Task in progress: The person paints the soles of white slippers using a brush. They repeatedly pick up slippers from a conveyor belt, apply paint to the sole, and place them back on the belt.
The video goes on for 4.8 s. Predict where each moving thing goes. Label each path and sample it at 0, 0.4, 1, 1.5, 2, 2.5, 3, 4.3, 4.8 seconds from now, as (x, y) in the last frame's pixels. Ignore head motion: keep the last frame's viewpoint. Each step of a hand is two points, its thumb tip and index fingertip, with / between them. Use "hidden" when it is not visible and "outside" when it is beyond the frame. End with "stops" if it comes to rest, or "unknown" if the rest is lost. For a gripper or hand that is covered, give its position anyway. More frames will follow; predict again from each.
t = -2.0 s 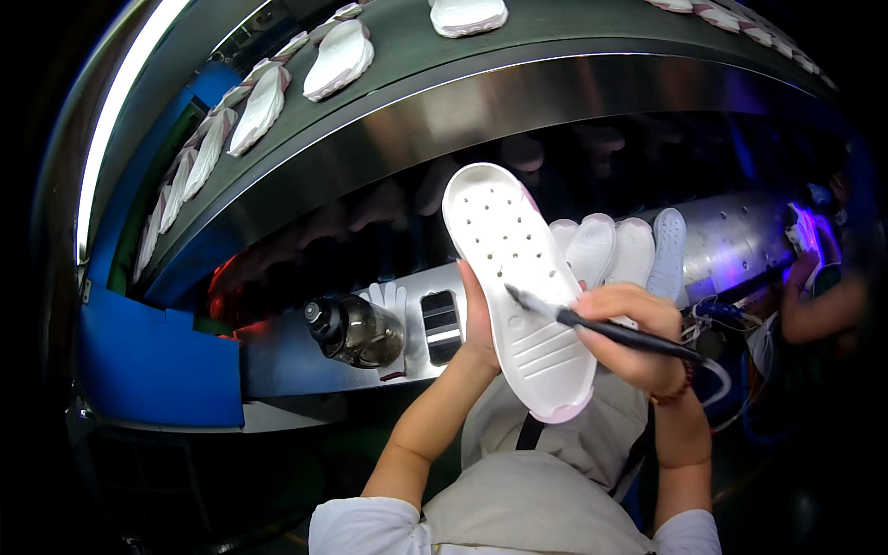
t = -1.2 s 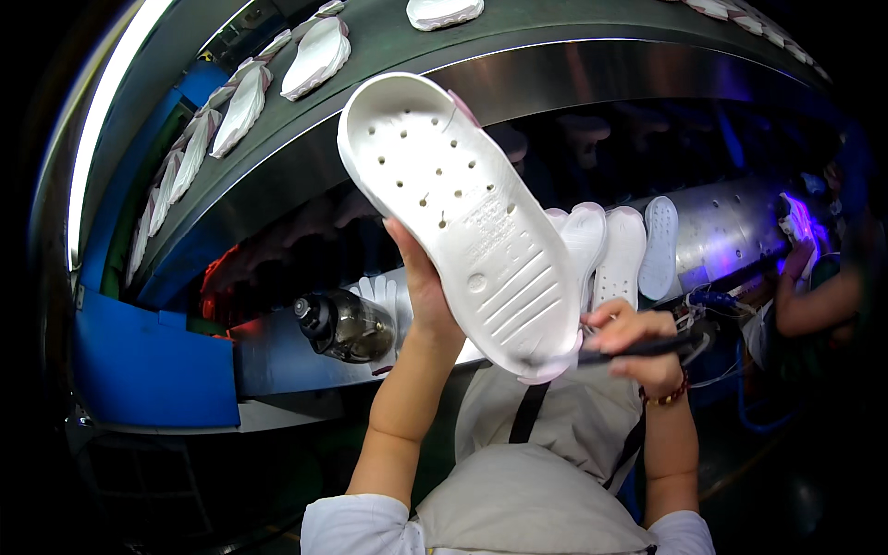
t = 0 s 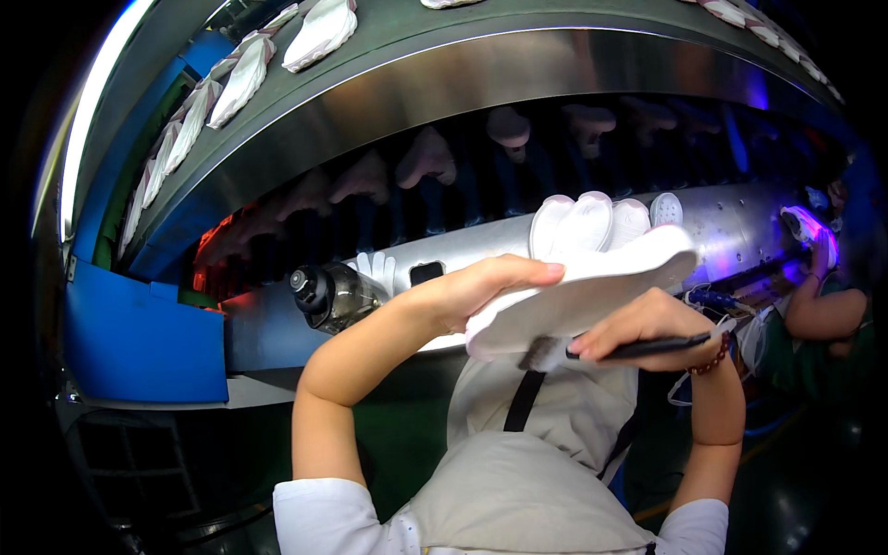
black-handled brush: (617, 350) (649, 338) (643, 305) (612, 307) (661, 276) (670, 283) (646, 279) (627, 272) (583, 271)
white slipper sole with pink trim: (583, 294) (547, 286) (532, 264) (540, 244) outside outside stops
white slipper sole with pink trim: hidden hidden hidden outside outside outside outside (569, 291) (547, 267)
left hand: (553, 263)/(567, 293) (509, 257)/(530, 282) (479, 254)/(515, 261) (503, 240)/(540, 245) outside outside (669, 6)/outside (520, 259)/(581, 267) (505, 249)/(548, 239)
right hand: (609, 364)/(597, 354) (634, 342)/(625, 332) (638, 324)/(624, 300) (593, 296)/(591, 278) (683, 292)/(681, 277) (666, 294)/(669, 273) (644, 281)/(643, 269) (633, 275)/(630, 260) (569, 274)/(570, 260)

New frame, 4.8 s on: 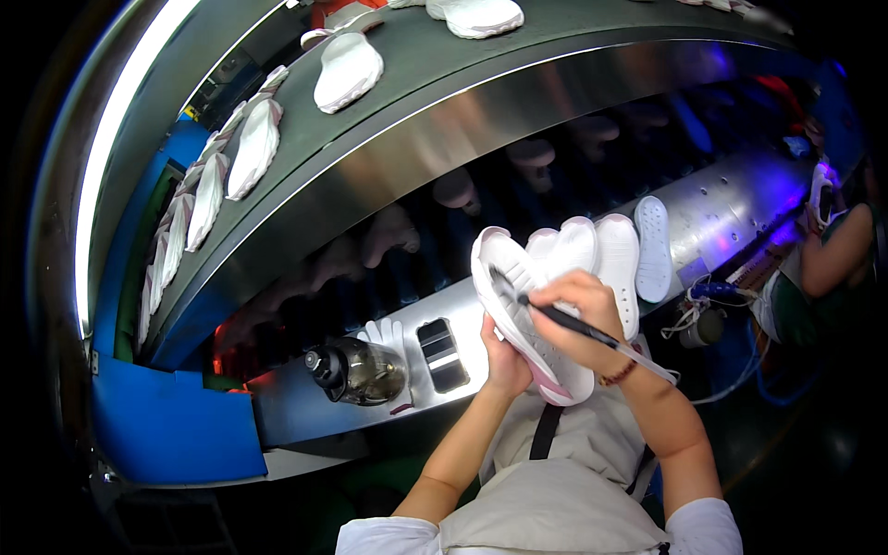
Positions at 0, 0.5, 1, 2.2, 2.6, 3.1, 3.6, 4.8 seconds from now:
black-handled brush: (558, 315) (584, 312) (619, 325) (607, 393) (629, 348) (668, 363) (664, 352) (634, 371)
white slipper sole with pink trim: (527, 319) (551, 332) (525, 299) (496, 234) (586, 282) (568, 337) (545, 323) (506, 272)
left hand: (478, 310)/(523, 289) (481, 311)/(545, 283) (456, 297)/(508, 260) (460, 296)/(528, 249) (510, 308)/(557, 295) (523, 312)/(551, 326) (460, 301)/(505, 297) (433, 259)/(499, 221)
right hand: (543, 322)/(541, 307) (575, 333)/(570, 315) (595, 359)/(585, 338) (610, 391)/(604, 374) (629, 380)/(617, 368) (655, 373)/(642, 371) (656, 366)/(650, 356) (624, 377)/(617, 362)

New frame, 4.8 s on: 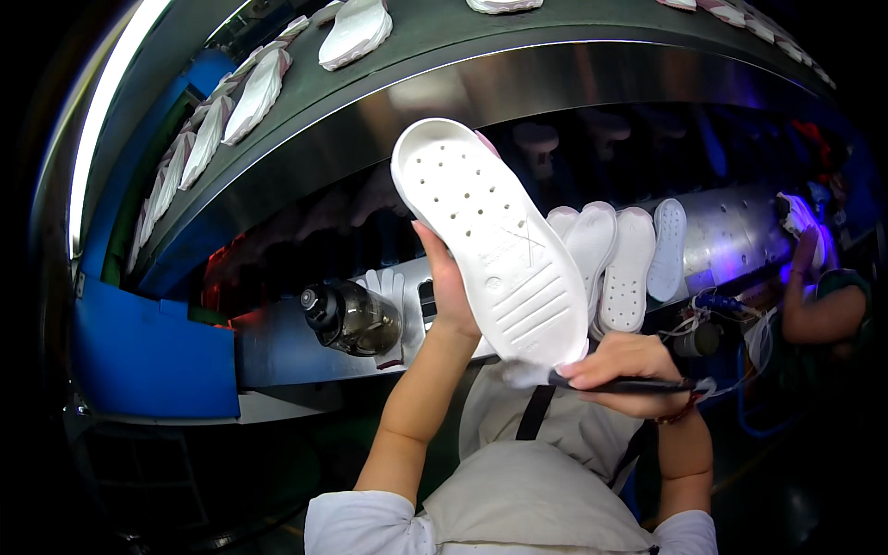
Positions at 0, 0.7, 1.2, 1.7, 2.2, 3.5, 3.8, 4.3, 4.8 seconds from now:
black-handled brush: (604, 382) (588, 351) (627, 331) (659, 370) (668, 342) (684, 275) (693, 288) (684, 286) (664, 276)
white slipper sole with pink trim: (493, 247) (546, 206) (605, 253) (582, 307) (559, 293) outside outside outside outside
left hand: (417, 223)/(495, 193) (451, 285)/(529, 249) (531, 253)/(574, 263) (560, 273)/(572, 302) (513, 272)/(523, 291) outside outside/(638, 9) (699, 46)/(692, 43) (674, 16)/outside
right hand: (592, 384)/(587, 368) (594, 370)/(592, 346) (617, 365)/(611, 347) (640, 377)/(627, 375) (655, 349)/(646, 340) (697, 288)/(698, 276) (701, 294)/(701, 284) (690, 293)/(691, 285) (669, 284)/(670, 274)

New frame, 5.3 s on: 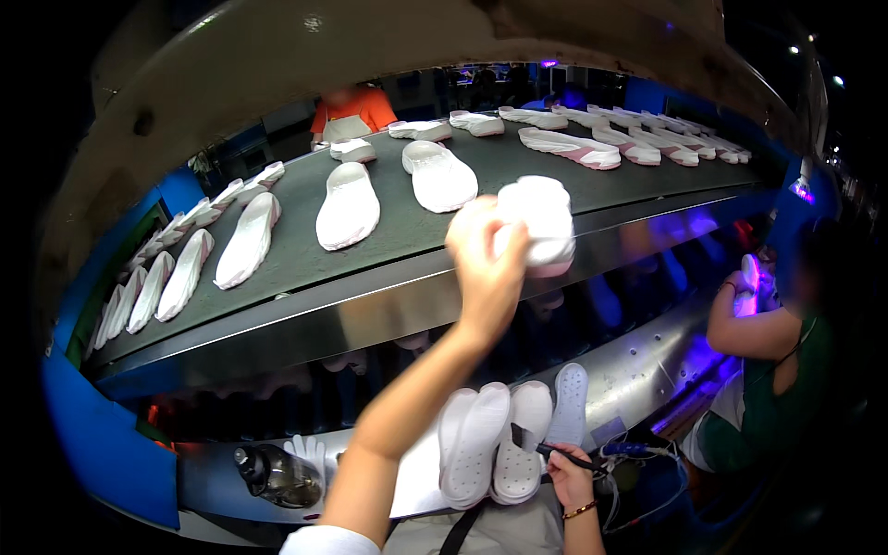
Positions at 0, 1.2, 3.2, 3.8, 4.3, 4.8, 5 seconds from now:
black-handled brush: (555, 452) (482, 444) (489, 486) (479, 498) (504, 512) (499, 510) (525, 500)
white slipper sole with pink trim: (534, 225) (429, 498) (387, 444) (397, 427) (418, 414) (467, 468) (465, 481)
left hand: (529, 232)/(516, 224) (397, 461)/(459, 456) (333, 431)/(404, 398) (348, 455)/(410, 410) (375, 438)/(425, 418) (448, 462)/(475, 453) (449, 465)/(473, 470)
right hand: (556, 455)/(559, 445) (477, 444)/(476, 433) (485, 499)/(479, 485) (479, 511)/(474, 494) (492, 521)/(483, 507) (498, 523)/(488, 515) (514, 522)/(503, 517)

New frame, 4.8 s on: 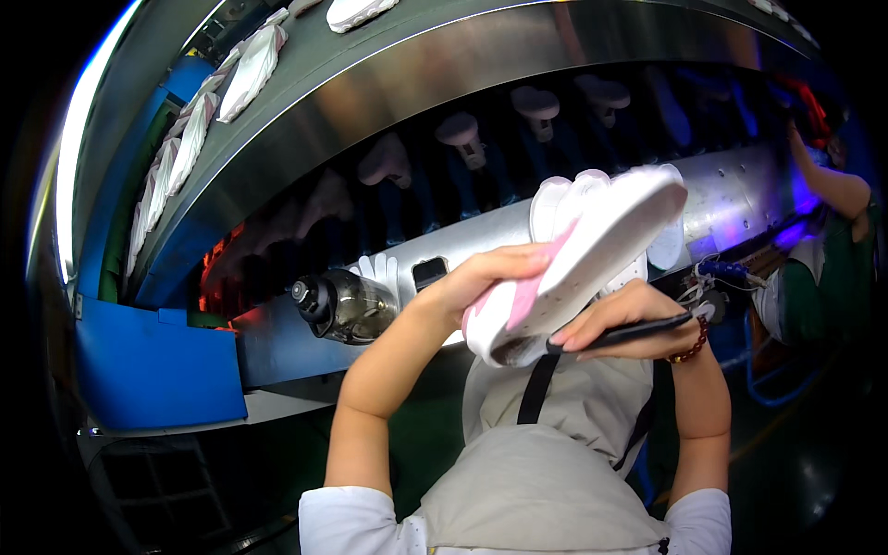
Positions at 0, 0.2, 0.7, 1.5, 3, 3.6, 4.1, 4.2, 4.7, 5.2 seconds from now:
black-handled brush: (597, 337) (632, 324) (647, 312) (587, 381) (627, 284) (636, 296) (669, 277) (660, 263) (658, 222) (696, 257)
white slipper sole with pink trim: (576, 264) (565, 288) (532, 274) (489, 255) (555, 171) (596, 259) (565, 266) (562, 260) (581, 243) outside
left hand: (533, 264)/(563, 256) (533, 270)/(560, 280) (471, 244)/(510, 257) (428, 216)/(501, 189) (482, 232)/(533, 201) (568, 230)/(577, 256) (525, 244)/(535, 262) (524, 242)/(534, 258) (538, 228)/(576, 238) outside
right hand: (594, 356)/(583, 344) (616, 356)/(604, 347) (629, 329)/(624, 317) (574, 363)/(570, 357) (624, 325)/(614, 303) (631, 319)/(620, 309) (655, 296)/(645, 285) (658, 282)/(647, 269) (647, 226)/(648, 216) (703, 263)/(702, 251)

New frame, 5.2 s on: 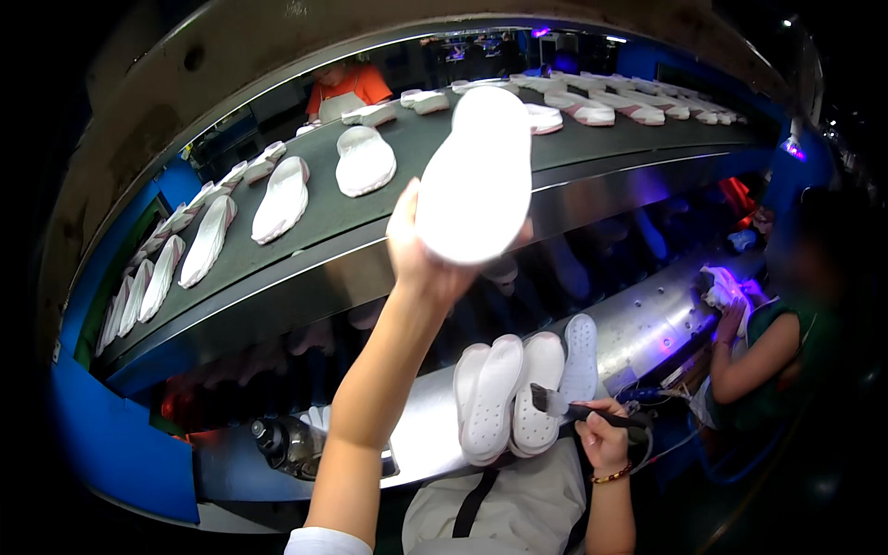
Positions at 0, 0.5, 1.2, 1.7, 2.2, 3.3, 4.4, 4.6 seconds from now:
black-handled brush: (583, 412) (583, 404) (590, 405) (597, 385) (512, 383) (500, 434) (516, 467) (517, 439)
white slipper sole with pink trim: (476, 178) (445, 143) (445, 143) (445, 143) (445, 143) (445, 143) hidden hidden
white slipper sole with pink trim: (542, 119) (503, 110) (555, 140) (499, 352) (472, 434) (453, 422) (409, 363) (430, 352)
left hand: (408, 186)/(467, 166) (564, 116)/(527, 108) (572, 152)/(559, 148) (424, 380)/(495, 359) (424, 419)/(485, 410) (395, 406)/(452, 383) (372, 406)/(445, 367) (390, 396)/(449, 366)
right hand: (590, 416)/(589, 405) (591, 405)/(589, 398) (586, 405)/(588, 397) (600, 386)/(602, 377) (508, 386)/(507, 378) (491, 450)/(484, 434) (501, 485)/(492, 470) (510, 460)/(501, 444)

